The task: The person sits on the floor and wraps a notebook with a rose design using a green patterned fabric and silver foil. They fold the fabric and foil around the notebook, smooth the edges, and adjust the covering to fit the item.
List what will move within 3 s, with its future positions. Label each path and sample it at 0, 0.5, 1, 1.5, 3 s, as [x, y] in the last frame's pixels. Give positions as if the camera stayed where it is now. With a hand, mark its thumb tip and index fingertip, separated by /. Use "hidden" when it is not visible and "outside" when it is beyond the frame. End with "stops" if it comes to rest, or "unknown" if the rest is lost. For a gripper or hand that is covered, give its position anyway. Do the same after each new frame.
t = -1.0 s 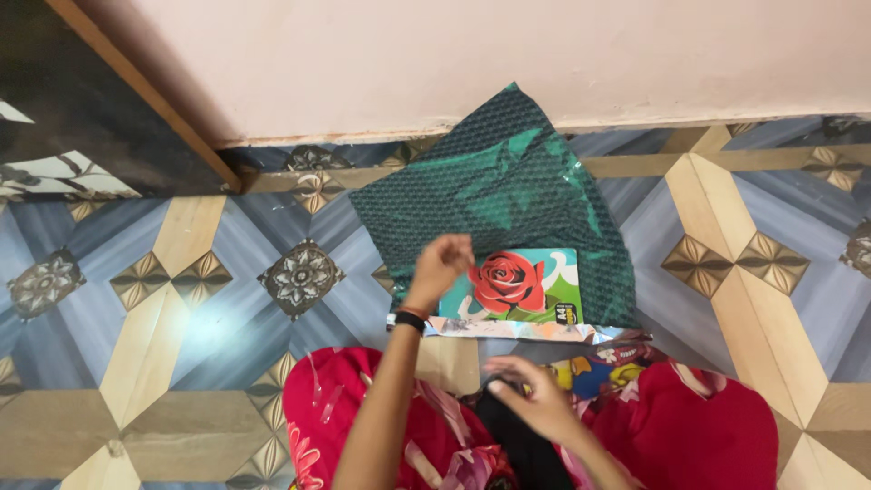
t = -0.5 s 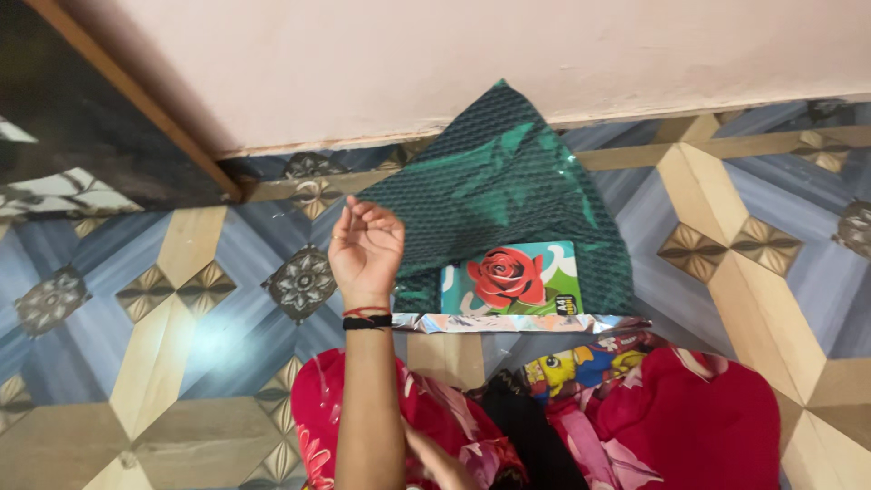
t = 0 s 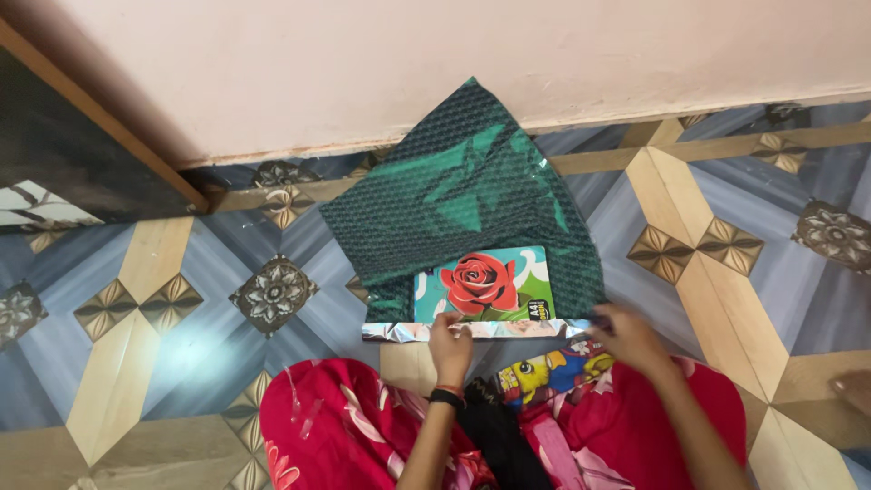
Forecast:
green patterned wrapping sheet with silver foil backing: [467, 211] [457, 219] [470, 227] [464, 226] [504, 263]
notebook with red rose cover: [483, 286] [483, 286] [483, 286] [483, 286] [436, 303]
left hand: [466, 325]/[457, 313] [446, 349]/[441, 320] [444, 344]/[437, 319] [431, 343]/[412, 323] [421, 334]/[399, 315]
right hand: [591, 331]/[594, 310] [600, 334]/[601, 335] [603, 351]/[606, 345] [610, 307]/[614, 305] [479, 332]/[479, 316]

